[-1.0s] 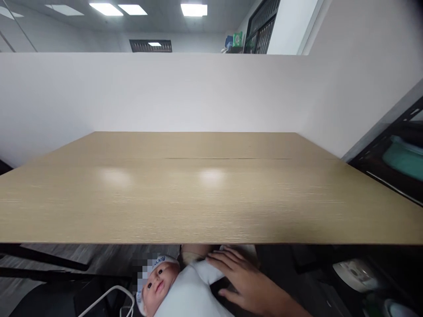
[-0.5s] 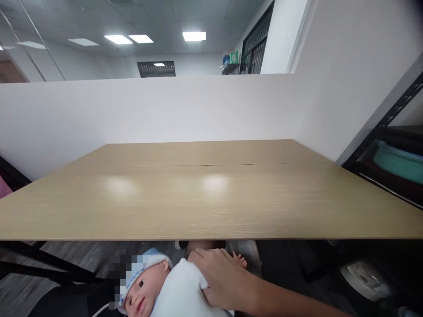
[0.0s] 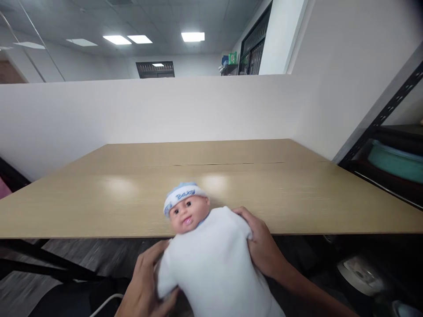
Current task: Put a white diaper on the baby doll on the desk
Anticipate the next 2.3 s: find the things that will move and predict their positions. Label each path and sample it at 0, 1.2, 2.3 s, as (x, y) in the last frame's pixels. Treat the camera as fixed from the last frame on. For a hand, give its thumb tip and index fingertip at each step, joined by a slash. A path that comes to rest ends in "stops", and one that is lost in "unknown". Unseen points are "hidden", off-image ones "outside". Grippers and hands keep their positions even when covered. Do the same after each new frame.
baby doll in white clothes: (215, 264) (216, 184) (210, 158)
right hand: (239, 235)/(227, 220) (241, 184)/(242, 180) (235, 162)/(236, 156)

